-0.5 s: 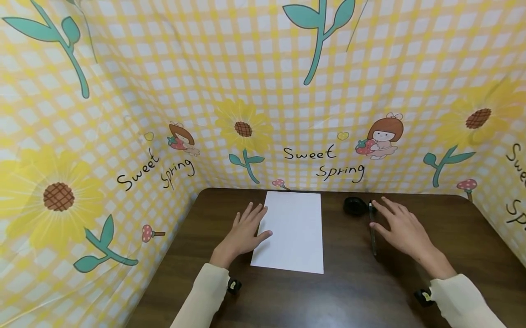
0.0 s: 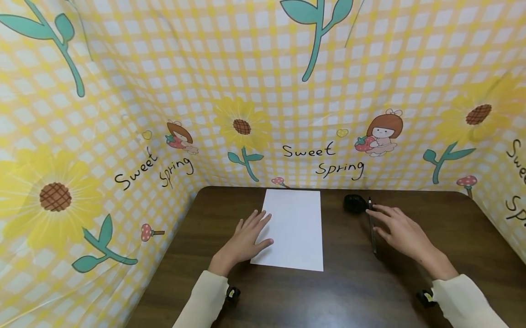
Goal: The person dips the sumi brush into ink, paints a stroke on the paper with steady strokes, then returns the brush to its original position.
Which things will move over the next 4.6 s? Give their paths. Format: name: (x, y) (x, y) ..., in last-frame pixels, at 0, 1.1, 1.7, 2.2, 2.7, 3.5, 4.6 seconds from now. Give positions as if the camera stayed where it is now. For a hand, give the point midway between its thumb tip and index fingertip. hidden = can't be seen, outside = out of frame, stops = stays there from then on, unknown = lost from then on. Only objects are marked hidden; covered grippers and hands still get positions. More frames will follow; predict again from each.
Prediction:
thin sumi ink brush: (372, 227) (372, 227) (373, 228) (371, 228) (370, 228) (369, 229) (369, 216)
left hand: (263, 226) (263, 239) unknown
right hand: (360, 219) (361, 235) (360, 238) (359, 240) (359, 239) (357, 238) (354, 219)

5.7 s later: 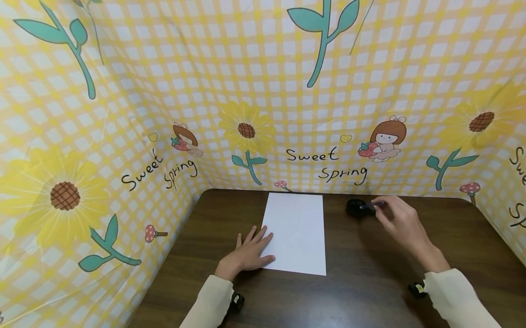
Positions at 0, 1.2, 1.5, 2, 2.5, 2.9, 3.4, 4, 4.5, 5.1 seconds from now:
thin sumi ink brush: (374, 206) (379, 203) (380, 203) (378, 203) (378, 200) (377, 200) (379, 203) (381, 202) (388, 202) (392, 202)
right hand: (363, 203) (372, 198) (373, 198) (370, 197) (371, 195) (371, 195) (372, 198) (375, 197) (382, 196) (386, 197)

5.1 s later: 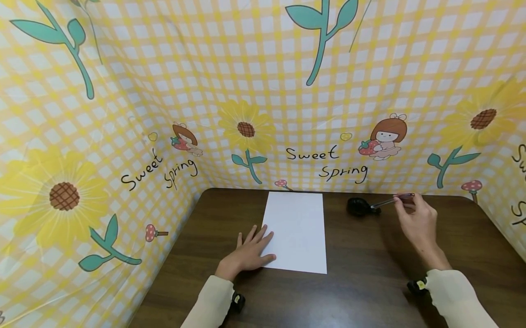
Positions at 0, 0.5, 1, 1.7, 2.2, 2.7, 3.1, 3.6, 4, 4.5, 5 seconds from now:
thin sumi ink brush: (393, 200) (395, 201) (389, 199) (391, 202) (393, 201) (395, 202) (396, 201) (397, 200) (391, 198) (386, 195) (378, 193)
right hand: (387, 196) (388, 195) (385, 194) (386, 196) (388, 197) (389, 196) (391, 196) (391, 195) (387, 193) (380, 191) (371, 188)

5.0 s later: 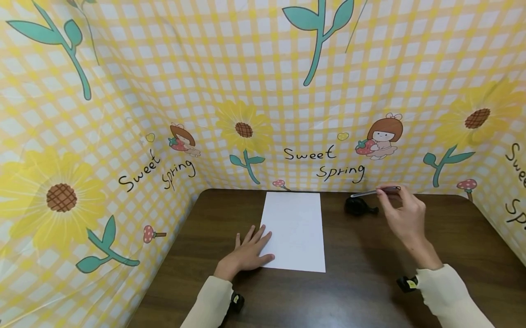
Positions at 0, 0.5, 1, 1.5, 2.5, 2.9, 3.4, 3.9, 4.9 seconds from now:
thin sumi ink brush: (375, 192) (369, 190) (363, 191) (356, 191) (338, 193) (329, 195) (319, 198) (312, 199) (302, 204)
right hand: (368, 188) (363, 187) (357, 186) (351, 186) (333, 190) (325, 192) (315, 194) (307, 196) (297, 199)

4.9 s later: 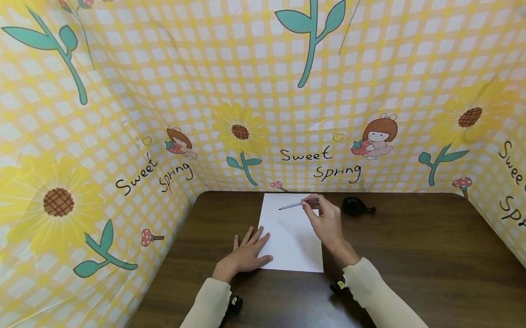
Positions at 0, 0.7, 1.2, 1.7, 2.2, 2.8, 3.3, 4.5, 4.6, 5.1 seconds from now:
thin sumi ink brush: (299, 204) (294, 209) (293, 211) (292, 214) (288, 217) (287, 219) (286, 220) (288, 220) stops
right hand: (294, 200) (289, 204) (287, 208) (284, 210) (281, 213) (280, 216) (279, 217) (281, 218) stops

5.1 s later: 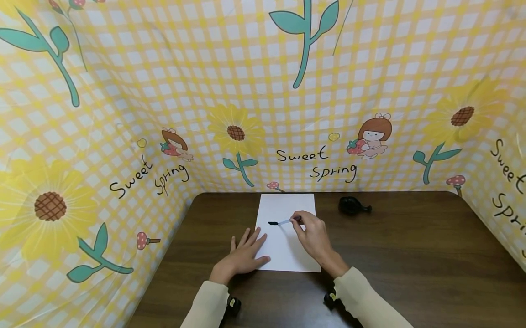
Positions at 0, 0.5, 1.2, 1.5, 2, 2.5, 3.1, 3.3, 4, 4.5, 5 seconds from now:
thin sumi ink brush: (289, 220) (292, 220) (297, 220) (300, 220) (304, 220) (308, 220) (313, 220) (315, 220) (317, 220) stops
right hand: (282, 219) (285, 218) (289, 218) (292, 217) (297, 217) (301, 217) (307, 217) (308, 217) (311, 217) stops

